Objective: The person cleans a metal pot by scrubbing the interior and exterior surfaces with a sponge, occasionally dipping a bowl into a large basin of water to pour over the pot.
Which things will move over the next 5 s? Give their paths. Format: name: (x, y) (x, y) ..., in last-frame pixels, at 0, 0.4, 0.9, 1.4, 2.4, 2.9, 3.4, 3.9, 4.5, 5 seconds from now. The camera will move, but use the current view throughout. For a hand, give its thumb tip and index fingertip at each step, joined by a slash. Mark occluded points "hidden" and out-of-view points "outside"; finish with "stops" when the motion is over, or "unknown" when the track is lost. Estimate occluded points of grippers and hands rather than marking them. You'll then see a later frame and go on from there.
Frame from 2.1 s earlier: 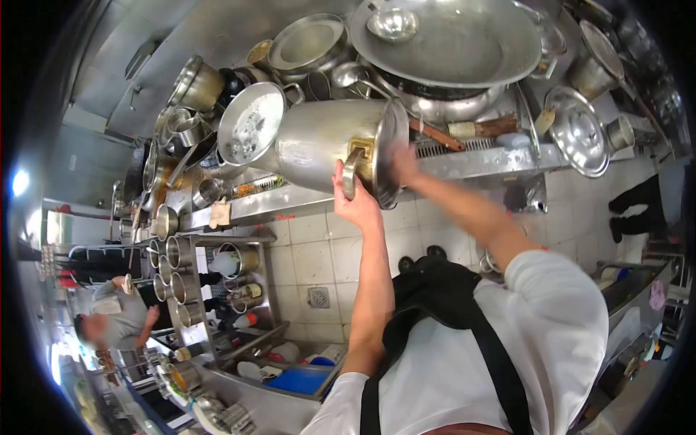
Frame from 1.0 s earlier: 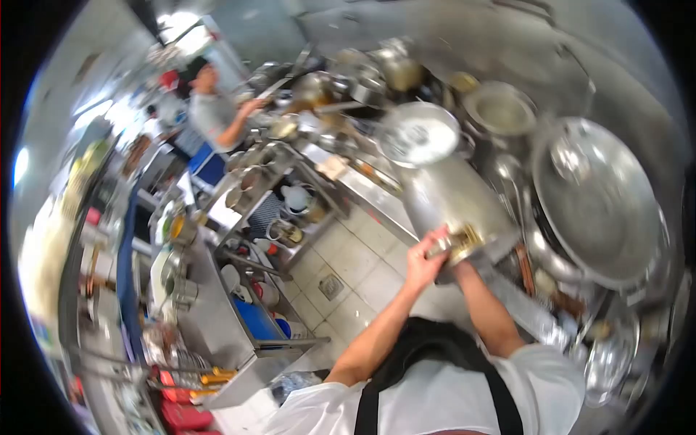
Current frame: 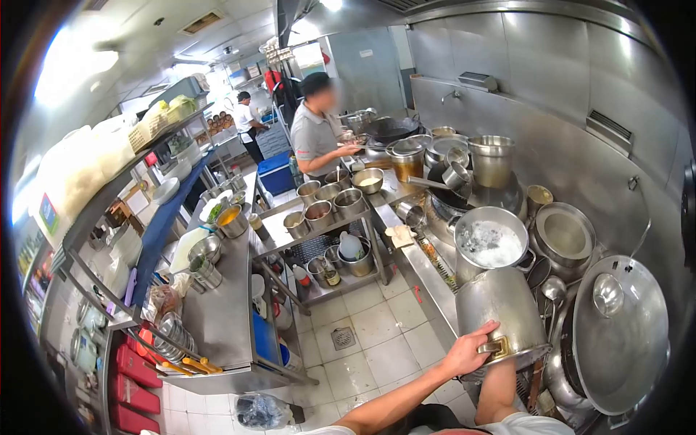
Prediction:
large steel stockpot with brass handles: (500, 318) (491, 316) (497, 318) (512, 350) (517, 341) (497, 353) (482, 354) (494, 328) (477, 319) (462, 320)
light blue sponge: hidden hidden hidden hidden hidden (520, 356) (526, 404) (446, 378) (536, 424) (517, 377)
left hand: (487, 350)/(486, 346) (475, 352)/(477, 347) (480, 346)/(483, 327) (481, 353)/(494, 330) (484, 351)/(499, 329) (482, 329)/(498, 314) (476, 308)/(482, 307) (476, 299)/(462, 287) (478, 257)/(476, 265) (431, 295)/(431, 292)
right hand: (499, 328)/(507, 318) (483, 332)/(491, 323) (482, 337)/(490, 328) (506, 330)/(493, 321) (485, 316)/(492, 306) (515, 364)/(528, 355) (515, 402)/(540, 399) (442, 378)/(469, 366) (536, 423)/(545, 420) (521, 380)/(522, 377)

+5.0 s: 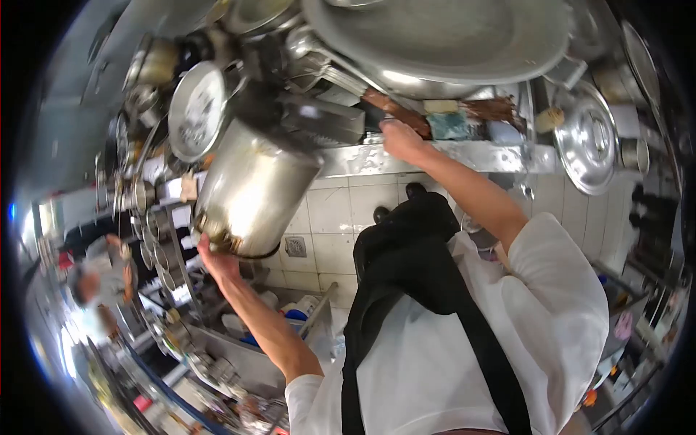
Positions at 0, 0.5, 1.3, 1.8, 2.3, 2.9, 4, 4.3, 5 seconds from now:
large steel stockpot with brass handles: (254, 190) (242, 194) (230, 205) (242, 193) (237, 200) (229, 215) (228, 207) (230, 204) (242, 182)
dark gray scouring pad: hidden (368, 126) (231, 183) (209, 204) hidden hidden hidden (224, 204) hidden
left hand: (204, 235)/(210, 220) (221, 234)/(214, 226) (201, 225)/(204, 214) (208, 223)/(211, 213) (202, 219)/(207, 209) (207, 231)/(205, 221) (200, 224)/(202, 215) (197, 220)/(201, 210) (190, 194)/(205, 188)
right hand: (379, 136)/(379, 131) (367, 120)/(382, 108) (252, 208)/(234, 193) (218, 217)/(203, 204) (248, 184)/(232, 175) (231, 205)/(217, 192) (215, 165)/(210, 151) (229, 213)/(214, 200) (242, 195)/(226, 183)

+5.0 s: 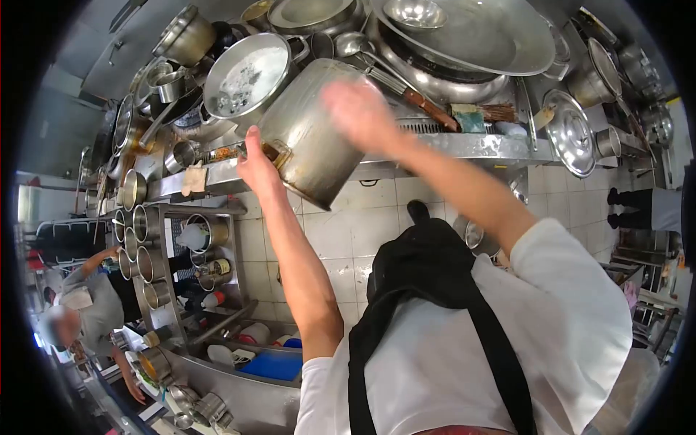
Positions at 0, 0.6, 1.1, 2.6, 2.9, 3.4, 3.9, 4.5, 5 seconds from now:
large steel stockpot with brass handles: (313, 130) (319, 125) (321, 128) (289, 156) (288, 160) (292, 160) (310, 135) (330, 124) (324, 117)
dark gray scouring pad: hidden hidden hidden hidden hidden hidden hidden (317, 104) (328, 90)
left hand: (252, 128)/(257, 140) (284, 128)/(270, 135) (291, 142)/(272, 150) (250, 193)/(251, 187) (240, 192)/(249, 191) (253, 189)/(258, 185) (312, 191)/(296, 183) (275, 123)/(279, 118) (330, 132)/(319, 117)
right hand: (322, 136)/(305, 121) (340, 109)/(334, 91) (331, 125)/(320, 103) (258, 159)/(261, 149) (257, 144)/(263, 136) (314, 115)/(311, 98) (314, 141)/(299, 125) (316, 110)/(301, 95) (339, 83)/(329, 72)

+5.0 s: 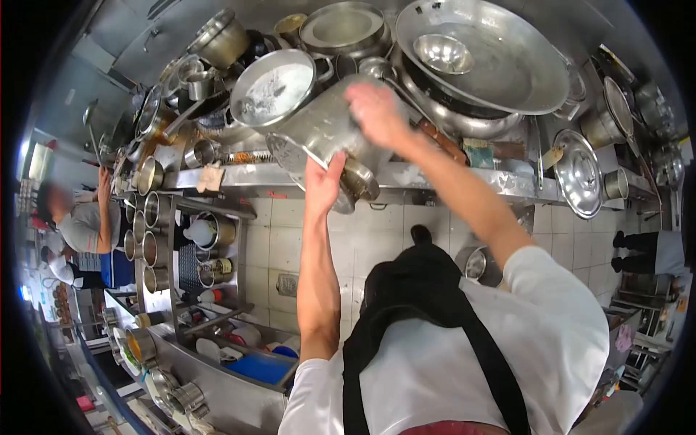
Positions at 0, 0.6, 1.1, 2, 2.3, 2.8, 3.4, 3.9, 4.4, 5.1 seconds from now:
large steel stockpot with brass handles: (337, 139) (331, 154) (327, 157) (323, 153) (324, 152) (323, 154) (327, 153) (326, 148) (327, 148) (336, 146)
dark gray scouring pad: (344, 114) (358, 100) (318, 148) (307, 144) (321, 145) (351, 107) (367, 98) (363, 163) (377, 95) (376, 99)
left hand: (340, 154)/(333, 138) (301, 179)/(299, 171) (314, 178)/(278, 170) (340, 204)/(310, 198) (343, 199)/(313, 195) (347, 207)/(316, 201) (344, 211)/(314, 204) (344, 205)/(313, 199) (342, 204)/(315, 197) (343, 199)/(310, 189)
right hand: (355, 108)/(348, 96) (330, 124)/(333, 102) (304, 165)/(302, 141) (299, 157)/(293, 135) (296, 147)/(294, 128) (341, 105)/(342, 89) (360, 94)/(360, 79) (359, 155)/(364, 132) (374, 89)/(376, 74) (371, 100)/(372, 84)

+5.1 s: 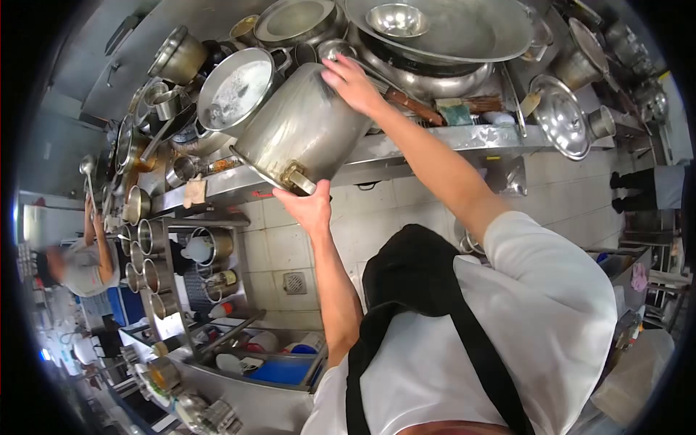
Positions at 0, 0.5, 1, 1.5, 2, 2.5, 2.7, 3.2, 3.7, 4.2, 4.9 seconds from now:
large steel stockpot with brass handles: (302, 128) (305, 127) (306, 121) (303, 126) (304, 122) (310, 123) (313, 122) (315, 112) (305, 118) (290, 138) (283, 146)
dark gray scouring pad: (335, 75) (342, 85) (362, 109) (326, 78) (366, 111) (344, 78) (373, 116) (368, 76) (337, 76) (303, 78) (236, 162)
left hand: (319, 179)/(285, 176) (315, 181)/(283, 177) (321, 175)/(280, 168) (315, 181)/(280, 174) (317, 175)/(280, 167) (315, 174)/(279, 164) (314, 172)/(278, 164) (338, 161)/(298, 161) (345, 173)/(310, 172) (332, 188)/(300, 187) (310, 203)/(281, 200)
right hand: (330, 76)/(328, 62) (328, 88)/(350, 53) (348, 108)/(375, 75) (313, 75)/(344, 39) (352, 103)/(384, 76) (327, 74)/(356, 42) (360, 118)/(377, 88) (354, 74)/(384, 56) (286, 122)/(280, 115) (296, 98)/(290, 91) (242, 170)/(231, 161)

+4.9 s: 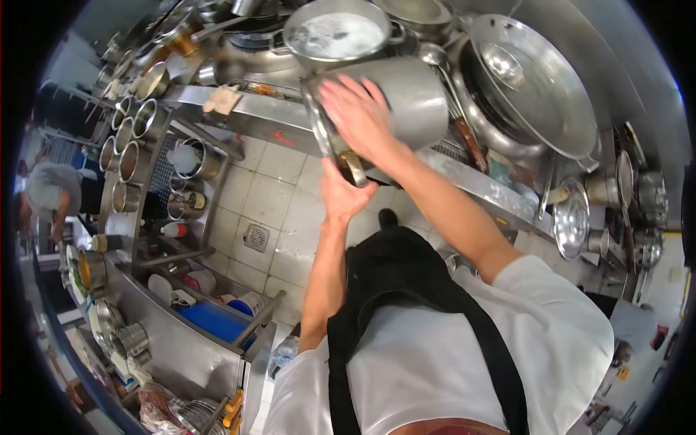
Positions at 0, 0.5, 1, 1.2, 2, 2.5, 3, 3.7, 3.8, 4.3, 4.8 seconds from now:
large steel stockpot with brass handles: (377, 112) (365, 116) (364, 117) (368, 114) (372, 112) (386, 109) (385, 108) (405, 113) (414, 113) (426, 107) (425, 107)
dark gray scouring pad: (339, 98) (367, 113) (366, 90) (342, 100) (427, 76) (342, 105) (418, 77) (469, 136) (480, 148) stops
small steel bowl: (503, 66) (503, 66) (503, 66) (503, 66) (503, 66) (503, 66) (503, 66) (503, 66) (503, 66) (546, 74) (532, 77)
left hand: (371, 179)/(342, 160) (364, 173)/(336, 155) (357, 182)/(331, 162) (356, 175)/(330, 156) (380, 184)/(349, 171) (394, 181)/(362, 158) (391, 181)/(360, 161) (396, 174)/(366, 155) (404, 171)/(373, 151) (424, 168)/(379, 140) (422, 165)/(368, 137)
right hand: (330, 109)/(322, 92) (332, 137)/(325, 114) (361, 103)/(352, 84) (326, 126)/(322, 107) (404, 88)/(400, 72) (371, 117)/(368, 96) (415, 95)/(419, 77) (480, 135)/(477, 133) (531, 112)/(533, 106) (550, 90)/(559, 79) (537, 98)/(527, 93)

